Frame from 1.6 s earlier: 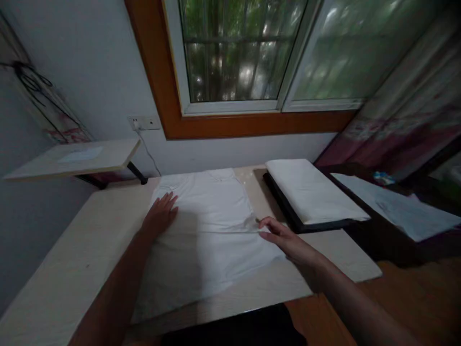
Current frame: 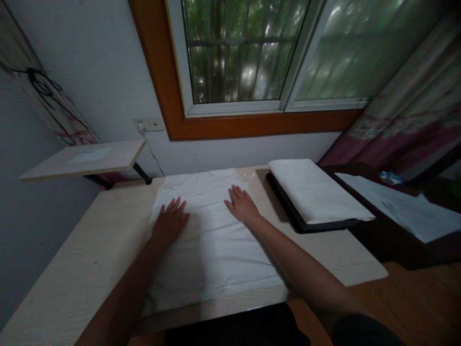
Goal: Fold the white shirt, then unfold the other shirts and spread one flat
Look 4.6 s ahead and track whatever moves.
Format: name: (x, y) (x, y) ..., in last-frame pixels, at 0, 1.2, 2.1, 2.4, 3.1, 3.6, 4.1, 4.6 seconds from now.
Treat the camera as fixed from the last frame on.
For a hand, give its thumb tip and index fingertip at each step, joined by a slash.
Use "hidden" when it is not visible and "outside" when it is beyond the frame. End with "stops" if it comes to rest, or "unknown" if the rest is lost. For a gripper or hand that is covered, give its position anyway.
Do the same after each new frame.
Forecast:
left hand: (187, 215)/(185, 203) (193, 240)/(194, 221) (205, 254)/(209, 232) (188, 251)/(191, 231) (193, 255)/(203, 240) (192, 234)/(192, 219) (176, 240)/(177, 224) (176, 246)/(178, 228)
right hand: (226, 201)/(229, 190) (238, 223)/(239, 207) (226, 240)/(224, 221) (242, 230)/(241, 216) (237, 228)/(232, 215) (217, 227)/(217, 211) (246, 221)/(244, 208) (253, 231)/(249, 215)

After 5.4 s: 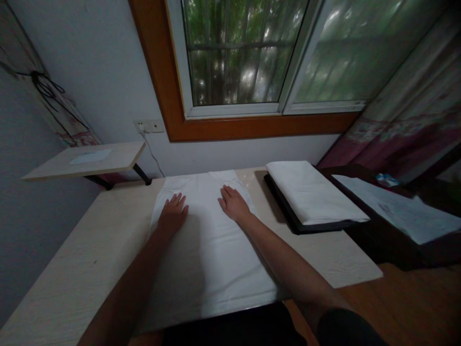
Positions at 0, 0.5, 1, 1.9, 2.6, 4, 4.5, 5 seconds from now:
left hand: (186, 207)/(186, 198) (185, 215)/(185, 204) (187, 230)/(186, 216) (187, 229)/(191, 215) (182, 236)/(187, 222) (185, 215)/(186, 203) (186, 212)/(185, 203) (207, 191)/(203, 184)
right hand: (220, 199)/(221, 189) (226, 206)/(226, 197) (233, 219)/(230, 207) (232, 217)/(226, 206) (240, 220)/(234, 211) (241, 196)/(242, 188) (243, 195)/(243, 195) (213, 210)/(207, 206)

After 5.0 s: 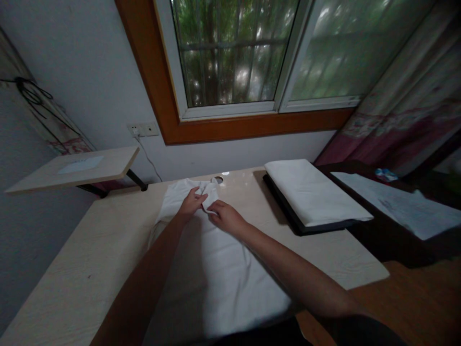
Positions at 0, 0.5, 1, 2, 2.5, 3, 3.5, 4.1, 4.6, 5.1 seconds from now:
white shirt: (207, 259) (206, 261) (191, 262) (206, 261) (213, 258) (213, 258) (208, 255) stops
left hand: (206, 195)/(201, 188) (193, 184)/(187, 174) (168, 185)/(162, 176) (181, 220)/(185, 215) (187, 224)/(191, 215) (188, 192)/(185, 187) (189, 182)/(184, 173) (189, 183)/(182, 172) (184, 186)/(189, 181) (188, 187)/(187, 178)
right hand: (212, 216)/(206, 212) (212, 211)/(213, 211) (174, 232)/(168, 223) (218, 215)/(212, 208) (225, 207)/(219, 200) (216, 224)/(220, 224) (199, 218)/(199, 215) (190, 246)/(181, 240) stops

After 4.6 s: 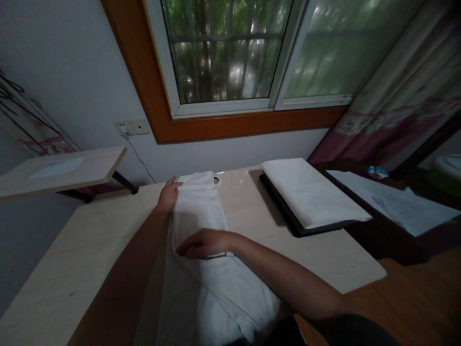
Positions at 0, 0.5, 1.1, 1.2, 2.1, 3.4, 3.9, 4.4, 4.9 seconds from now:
white shirt: (203, 266) (203, 267) (204, 265) (204, 266) (202, 267) (204, 267) (204, 269) (210, 257) (208, 250)
left hand: (177, 189)/(183, 183) (182, 190)/(181, 181) (181, 207)/(184, 198) (179, 205)/(182, 199) (188, 212)/(190, 203) (179, 208)/(182, 200) (170, 239)/(178, 230) (176, 217)/(181, 210) (179, 209)/(184, 204)
right hand: (188, 259)/(177, 253) (189, 255)/(179, 252) (210, 224)/(204, 213) (208, 229)/(202, 216) (212, 180)/(209, 176) (217, 205)/(212, 195) (225, 241)/(215, 235) (220, 219)/(214, 212) (218, 208)/(213, 202)

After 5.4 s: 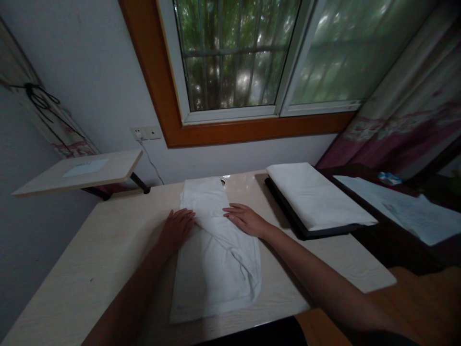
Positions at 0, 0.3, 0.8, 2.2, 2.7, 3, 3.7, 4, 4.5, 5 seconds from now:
white shirt: (212, 246) (211, 240) (211, 239) (205, 238) (207, 233) (207, 234) stops
left hand: (192, 223)/(196, 216) (192, 214)/(195, 208) (191, 217)/(193, 210) (181, 243)/(183, 235) (183, 236)/(187, 222) (183, 244)/(187, 234) (180, 278)/(183, 280) (181, 253)/(184, 256) (186, 216)/(184, 218) (180, 215)/(180, 214)
right hand: (231, 218)/(224, 217) (228, 212)/(222, 210) (244, 222)/(244, 219) (225, 234)/(220, 223) (226, 226)/(222, 216) (226, 250)/(222, 247) (240, 283)/(228, 253) (233, 272)/(229, 255) (221, 233)/(220, 228) (222, 240)/(220, 233)

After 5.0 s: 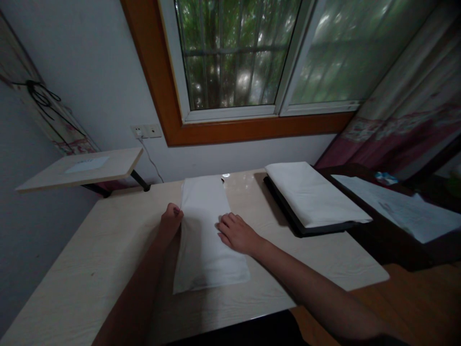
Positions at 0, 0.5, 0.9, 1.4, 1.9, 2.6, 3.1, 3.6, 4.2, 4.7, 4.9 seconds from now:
white shirt: (205, 234) (205, 234) (207, 239) (207, 241) (207, 244) (209, 250) (211, 254) stops
left hand: (180, 212)/(179, 210) (186, 217)/(189, 213) (187, 220)/(185, 225) (186, 221)/(185, 224) (184, 223)/(179, 233) (183, 219)/(183, 224) (181, 213)/(180, 216) (182, 213)/(180, 214) (175, 214)/(179, 205) (194, 220)/(196, 208) (191, 219)/(192, 205)
right hand: (220, 235)/(218, 229) (221, 239)/(219, 232) (222, 243)/(219, 236) (223, 223)/(221, 223) (224, 219)/(222, 218) (224, 216)/(222, 215) (223, 221)/(222, 221) (224, 221)/(220, 219) (225, 226)/(220, 219) (219, 218)/(216, 216) (203, 215)/(199, 204)

